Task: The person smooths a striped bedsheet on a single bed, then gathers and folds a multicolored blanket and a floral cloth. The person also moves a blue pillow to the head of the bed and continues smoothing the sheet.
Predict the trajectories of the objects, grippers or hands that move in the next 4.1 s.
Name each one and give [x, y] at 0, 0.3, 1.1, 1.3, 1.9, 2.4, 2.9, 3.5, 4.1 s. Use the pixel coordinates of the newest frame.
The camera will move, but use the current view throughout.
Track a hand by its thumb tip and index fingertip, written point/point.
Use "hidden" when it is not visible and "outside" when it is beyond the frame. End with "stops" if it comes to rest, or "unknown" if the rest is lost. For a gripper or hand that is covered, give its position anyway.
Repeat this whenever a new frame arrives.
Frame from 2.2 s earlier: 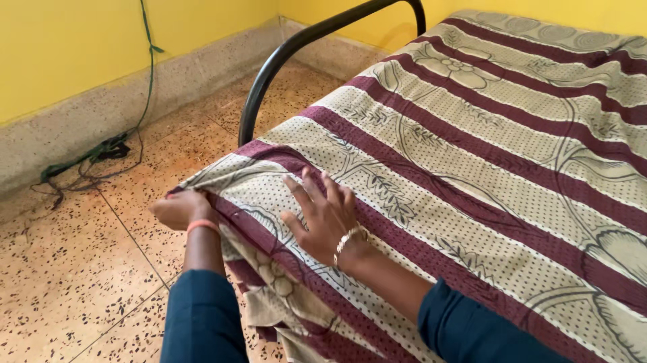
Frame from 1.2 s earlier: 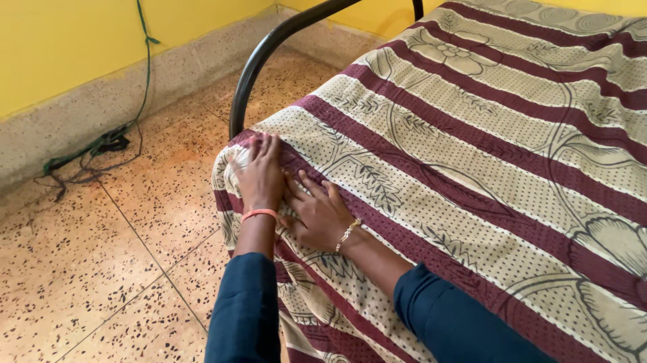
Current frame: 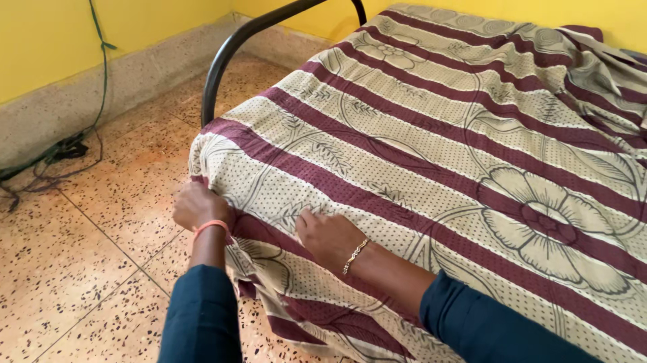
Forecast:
maroon and beige striped floral bedsheet: [455, 182] [462, 189] [468, 181] [477, 183] [519, 187] [514, 203] [529, 204] [522, 203] [523, 207]
left hand: [216, 187]/[198, 197] [310, 165]/[280, 139] [320, 164]/[305, 152] [389, 175]/[376, 151] [485, 185]/[466, 159] [530, 212]/[513, 179] [533, 212]/[520, 179] [522, 219]/[506, 187] [521, 225]/[501, 197]
right hand: [313, 235]/[315, 232] [313, 239]/[307, 214] [408, 230]/[406, 203] [413, 232]/[411, 204] [567, 230]/[589, 207] outside outside outside outside

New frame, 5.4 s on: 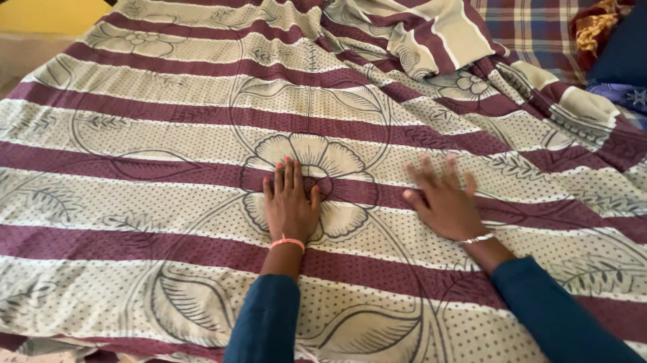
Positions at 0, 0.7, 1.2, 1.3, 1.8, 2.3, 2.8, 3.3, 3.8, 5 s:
maroon and beige striped floral bedsheet: [313, 176] [315, 181] [321, 169] [326, 166] [341, 155] [346, 152] [343, 147] [340, 145] [331, 143] [307, 155]
left hand: [316, 187]/[293, 160] [315, 188]/[294, 162] [341, 144]/[324, 115] [347, 135]/[331, 107] [365, 123]/[346, 102] [376, 119]/[359, 97] [375, 122]/[359, 100] [375, 120]/[359, 100] [329, 119]/[308, 95] [301, 139]/[284, 118]
right hand: [413, 195]/[414, 164] [408, 196]/[411, 168] [409, 154]/[410, 142] [408, 138]/[407, 123] [465, 133]/[472, 104] [461, 124]/[468, 122] [501, 111]/[517, 105] [485, 123]/[500, 106] [424, 121]/[434, 98] [351, 147]/[358, 124]

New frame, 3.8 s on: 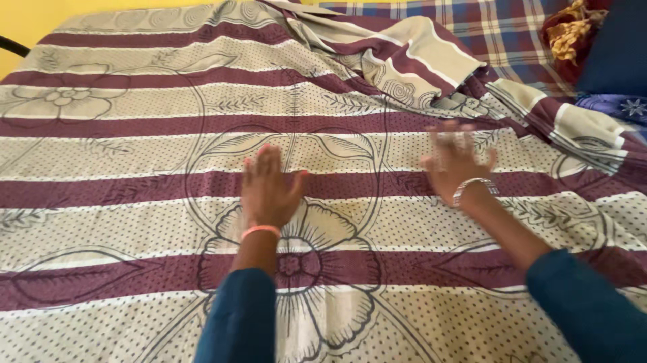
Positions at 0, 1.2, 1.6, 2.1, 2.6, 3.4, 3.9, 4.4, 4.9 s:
maroon and beige striped floral bedsheet: [313, 197] [285, 215] [277, 232] [279, 271] [297, 272] [367, 256] [375, 261] [371, 265] [316, 263]
left hand: [307, 170]/[275, 140] [274, 197]/[248, 171] [263, 241]/[239, 210] [225, 312]/[189, 269] [319, 319]/[286, 272] [442, 295]/[399, 247] [435, 289]/[398, 244] [429, 293]/[396, 248] [297, 268]/[260, 226]
right hand: [425, 157]/[433, 126] [339, 199]/[344, 167] [345, 235]/[355, 197] [434, 280]/[433, 237] [462, 289]/[447, 248] outside [568, 304]/[566, 255] [548, 313]/[538, 264] [523, 272]/[524, 233]

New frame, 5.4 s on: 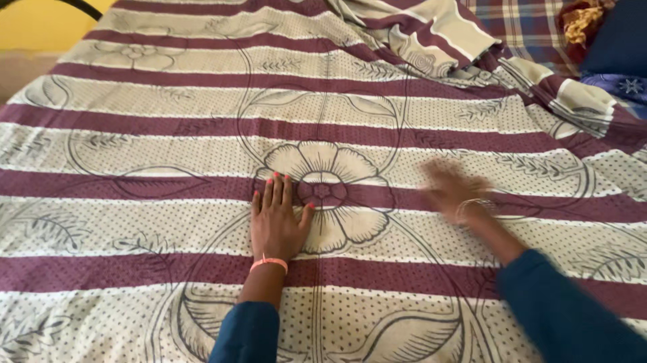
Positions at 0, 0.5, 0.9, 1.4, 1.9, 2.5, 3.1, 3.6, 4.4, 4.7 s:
maroon and beige striped floral bedsheet: [323, 182] [315, 186] [299, 187] [285, 193] [300, 188] [325, 192] [316, 191] [299, 197] [317, 204] [316, 207]
left hand: [310, 205]/[283, 175] [300, 213]/[276, 182] [160, 226]/[121, 201] [131, 218]/[87, 211] [232, 202]/[203, 180] [246, 210]/[219, 195] [238, 212]/[214, 195] [233, 202]/[208, 187] stops
right hand: [424, 189]/[425, 167] [395, 202]/[402, 169] [261, 233]/[264, 198] [353, 196]/[361, 168] [399, 190]/[406, 165] [389, 210]/[390, 181] [374, 206]/[378, 176] [386, 218]/[388, 192] stops

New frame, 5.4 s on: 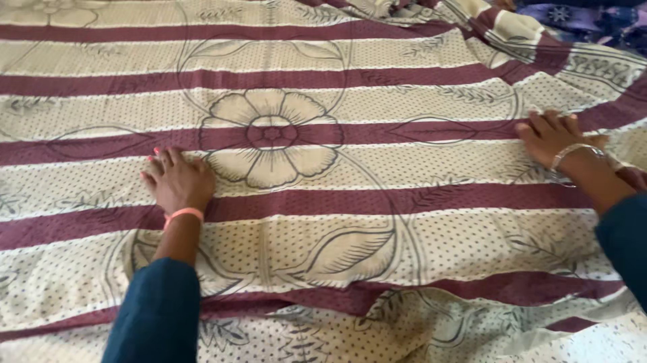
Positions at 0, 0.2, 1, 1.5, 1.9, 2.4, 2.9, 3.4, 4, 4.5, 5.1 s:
maroon and beige striped floral bedsheet: [298, 146] [310, 147] [324, 147] [297, 133] [269, 123] [258, 136] [272, 139] [301, 149] [331, 140] [329, 134] [325, 124]
left hand: [203, 155]/[170, 141] [298, 143]/[270, 127] [322, 147]/[299, 128] [302, 133]/[283, 122] [238, 95]/[215, 81] [239, 102]/[220, 85] [244, 109]/[225, 92] [345, 115]/[310, 81] [363, 132]/[326, 97] [371, 133]/[334, 101] [370, 131]/[350, 103]
right hand: [519, 129]/[529, 114] [479, 137]/[487, 117] [424, 127]/[426, 104] [408, 120]/[411, 89] [308, 87]/[306, 65] [296, 101]/[298, 83] [291, 104]/[292, 84] [398, 126]/[410, 89] [414, 123]/[420, 98] [419, 126]/[405, 98] [434, 87]/[429, 87]

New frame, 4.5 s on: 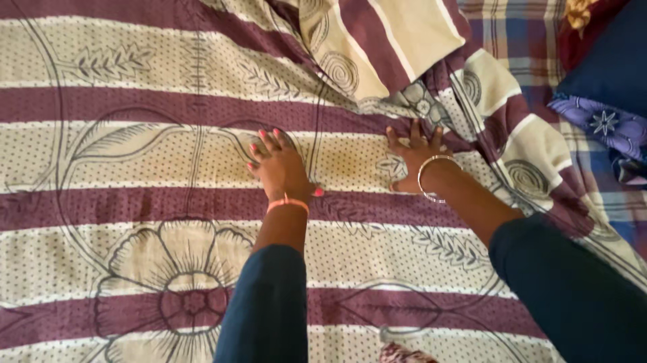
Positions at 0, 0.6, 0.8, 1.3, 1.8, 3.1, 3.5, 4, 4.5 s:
maroon and beige striped floral bedsheet: [258, 192] [251, 180] [257, 174] [284, 173] [291, 178] [360, 162] [400, 176] [406, 184] [383, 193]
left hand: [321, 193]/[272, 128] [323, 180]/[299, 134] [369, 171]/[320, 113] [378, 191]/[338, 134] [406, 203]/[374, 127] [508, 236]/[518, 162] [519, 256]/[512, 181] [512, 263]/[510, 185] [459, 249]/[439, 172]
right hand: [393, 190]/[387, 129] [434, 134]/[428, 124] [449, 113]/[454, 90] [495, 103]/[476, 80] [444, 152]/[440, 120] [540, 226]/[540, 208] outside [546, 261]/[533, 222] [548, 235]/[582, 183]

